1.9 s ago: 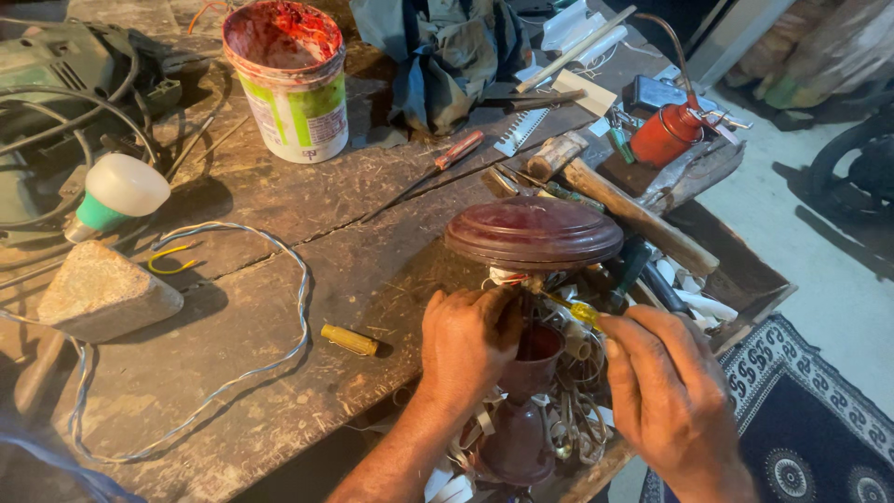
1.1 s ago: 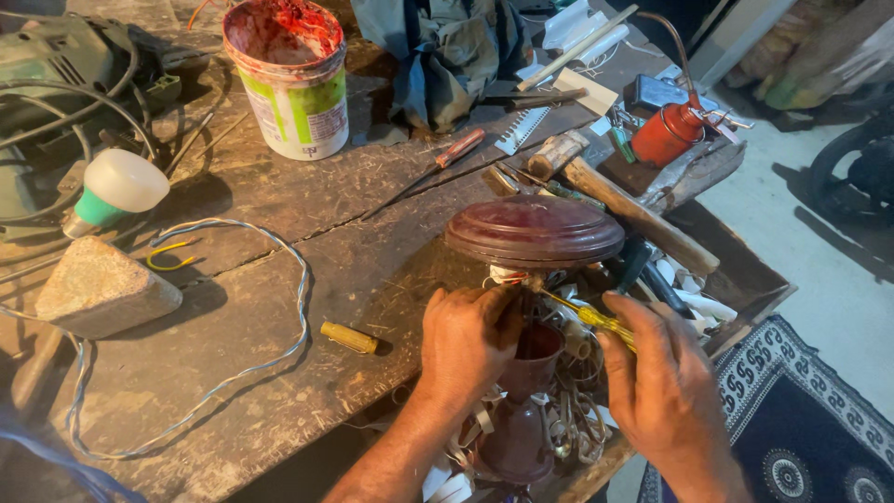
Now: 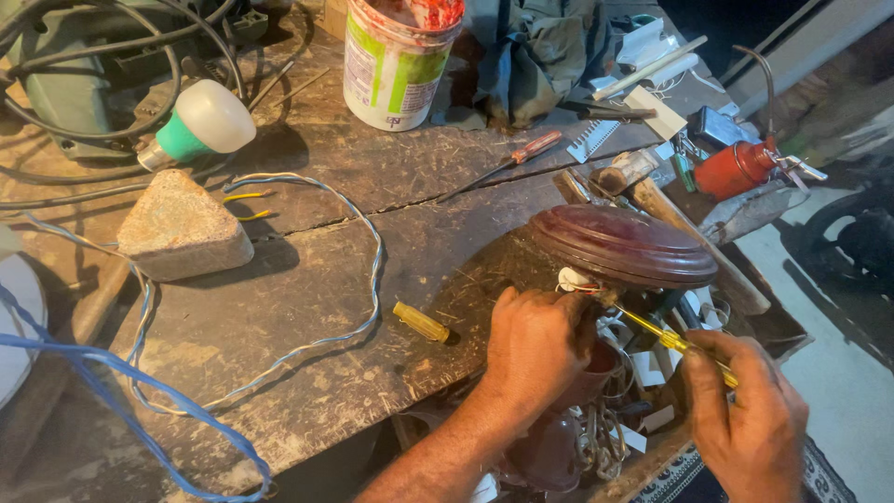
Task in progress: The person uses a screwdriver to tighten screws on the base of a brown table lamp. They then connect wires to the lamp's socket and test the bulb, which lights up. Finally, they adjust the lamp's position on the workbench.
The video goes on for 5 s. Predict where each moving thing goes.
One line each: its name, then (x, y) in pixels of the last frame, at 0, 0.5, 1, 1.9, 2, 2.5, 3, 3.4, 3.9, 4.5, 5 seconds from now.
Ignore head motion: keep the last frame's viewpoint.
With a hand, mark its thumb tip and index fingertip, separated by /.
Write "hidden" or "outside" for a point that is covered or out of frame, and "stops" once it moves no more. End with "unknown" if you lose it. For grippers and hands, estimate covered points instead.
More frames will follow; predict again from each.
left hand: (588, 327)/(582, 313) (592, 330)/(584, 313) (594, 330)/(582, 317) (592, 329)/(582, 317) (592, 330)/(581, 316) (593, 329)/(580, 319) (597, 329)/(583, 319) (591, 325)/(583, 315) (598, 327)/(592, 301) (600, 322)/(602, 304) (605, 323)/(604, 298)
right hand: (692, 355)/(699, 337) (690, 353)/(733, 335) (690, 367)/(730, 342) (697, 370)/(736, 350) (687, 364)/(729, 357) (688, 362)/(733, 358) (694, 357)/(715, 346) (687, 371)/(696, 349) (676, 370)/(680, 348) (673, 365)/(675, 341) (667, 355)/(683, 328)

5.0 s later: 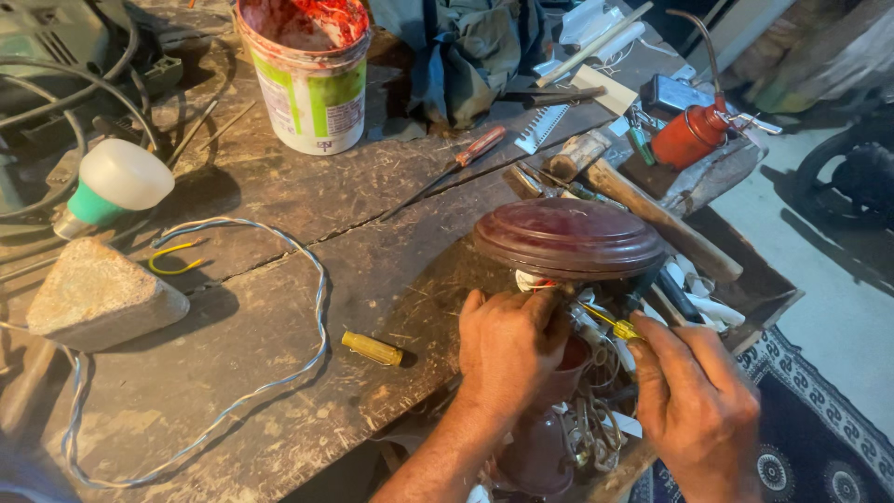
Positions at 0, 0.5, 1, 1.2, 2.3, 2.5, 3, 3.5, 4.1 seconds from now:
right hand: (631, 344)/(642, 313) (632, 359)/(644, 311) (630, 343)/(646, 302) (629, 357)/(643, 311) (615, 335)/(639, 333) (630, 354)/(632, 328) (636, 348)/(631, 326) (602, 340)/(640, 319) (598, 340)/(625, 327)

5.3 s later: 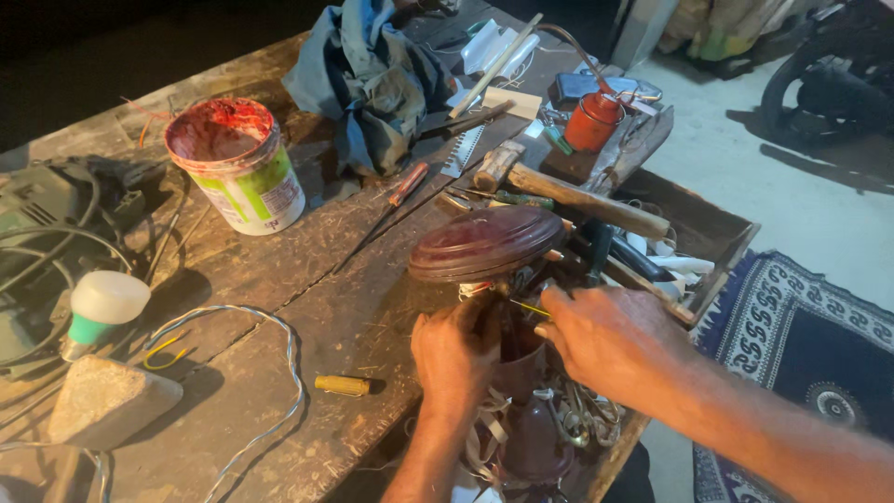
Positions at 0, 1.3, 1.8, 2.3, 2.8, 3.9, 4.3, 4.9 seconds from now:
yellow tester screwdriver: (550, 316) (608, 377) (578, 374) (564, 311) (550, 295) (537, 281) (539, 280) (547, 286)
left hand: (496, 310)/(492, 299) (464, 344)/(455, 327) (483, 304)/(475, 287) (482, 299)/(477, 286) (481, 299)/(476, 286) (480, 301)/(472, 288) (481, 306)/(473, 288) (482, 311)/(475, 291)
right hand: (542, 333)/(556, 311) (598, 390)/(608, 375) (582, 393)/(570, 346) (560, 320)/(564, 295) (543, 307)/(546, 286) (542, 287)/(550, 271) (544, 287)/(549, 258) (547, 302)/(557, 270)

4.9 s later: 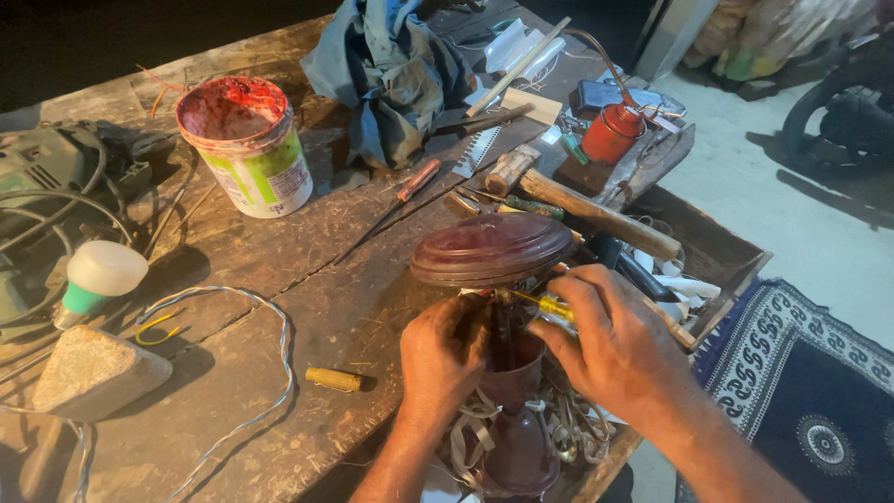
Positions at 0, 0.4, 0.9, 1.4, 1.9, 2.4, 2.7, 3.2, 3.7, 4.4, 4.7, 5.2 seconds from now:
yellow tester screwdriver: (550, 306) (550, 303) (552, 304) (552, 308) (563, 326) (524, 345) (531, 335) (526, 352) (544, 347) (546, 342) (553, 334) (591, 340)
left hand: (482, 324)/(477, 302) (481, 324)/(476, 302) (482, 323)/(477, 302) (484, 322)/(481, 305) (485, 321)/(485, 307) (492, 326)/(496, 309) (492, 326)/(497, 311) (493, 327)/(500, 309) (494, 328)/(499, 309) (496, 328)/(500, 309) (492, 325)/(494, 306) (481, 318)/(477, 298)
right hand: (549, 323)/(563, 292) (542, 331)/(569, 289) (554, 319)/(571, 289) (568, 337)/(561, 312) (557, 327)/(560, 313) (521, 335)/(510, 313) (523, 337)/(521, 317) (536, 341)/(516, 318) (517, 332)/(521, 320) (520, 323)/(523, 312) (522, 323)/(524, 310) (587, 353)/(591, 317)

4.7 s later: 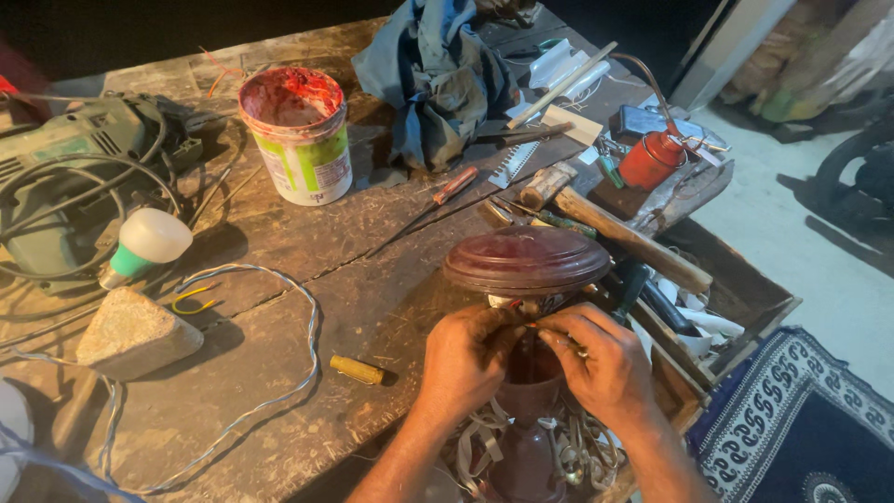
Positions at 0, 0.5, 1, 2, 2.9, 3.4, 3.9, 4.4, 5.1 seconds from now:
yellow tester screwdriver: (576, 348) (612, 360) (622, 371) (593, 340) (581, 332) (579, 323) (616, 362) (559, 351) (580, 330)
left hand: (518, 332)/(520, 314) (506, 323)/(504, 303) (505, 322)/(508, 302) (505, 316)/(501, 304) (511, 318)/(511, 301) (513, 317)/(513, 303) (517, 323)/(514, 312) stops
right hand: (546, 334)/(550, 321) (606, 372)/(613, 337) (622, 381)/(636, 367) (587, 340)/(596, 325) (571, 344)/(578, 314) (579, 340)/(585, 324) (583, 346)/(600, 339) (543, 331)/(536, 312) (550, 335)/(560, 313)

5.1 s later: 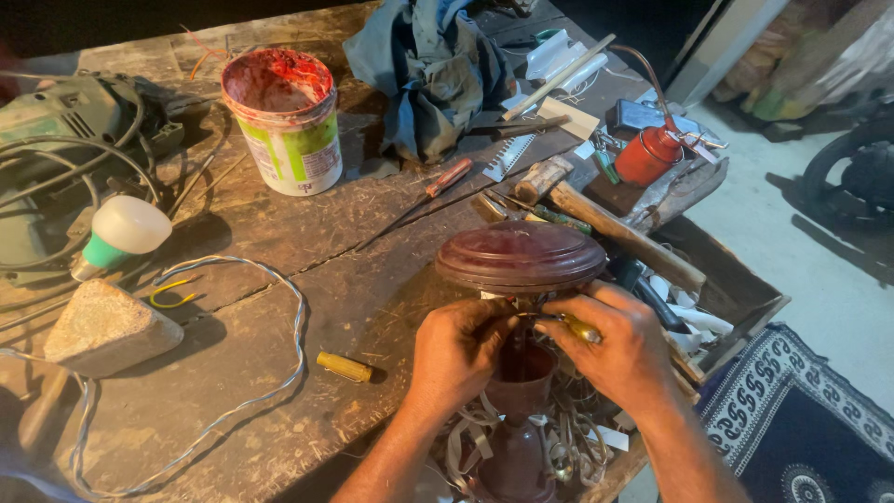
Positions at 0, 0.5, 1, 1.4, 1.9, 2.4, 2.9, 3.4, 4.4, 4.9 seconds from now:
yellow tester screwdriver: (573, 324) (594, 341) (606, 350) (589, 337) (575, 324) stops
right hand: (543, 329)/(553, 307) (575, 344)/(592, 326) (605, 365)/(624, 350) (590, 349)/(607, 335) (576, 346)/(589, 329) (581, 335)/(589, 318) (577, 345)/(592, 320) (581, 337)/(593, 316) (585, 346)/(584, 316) (580, 345)/(581, 315)

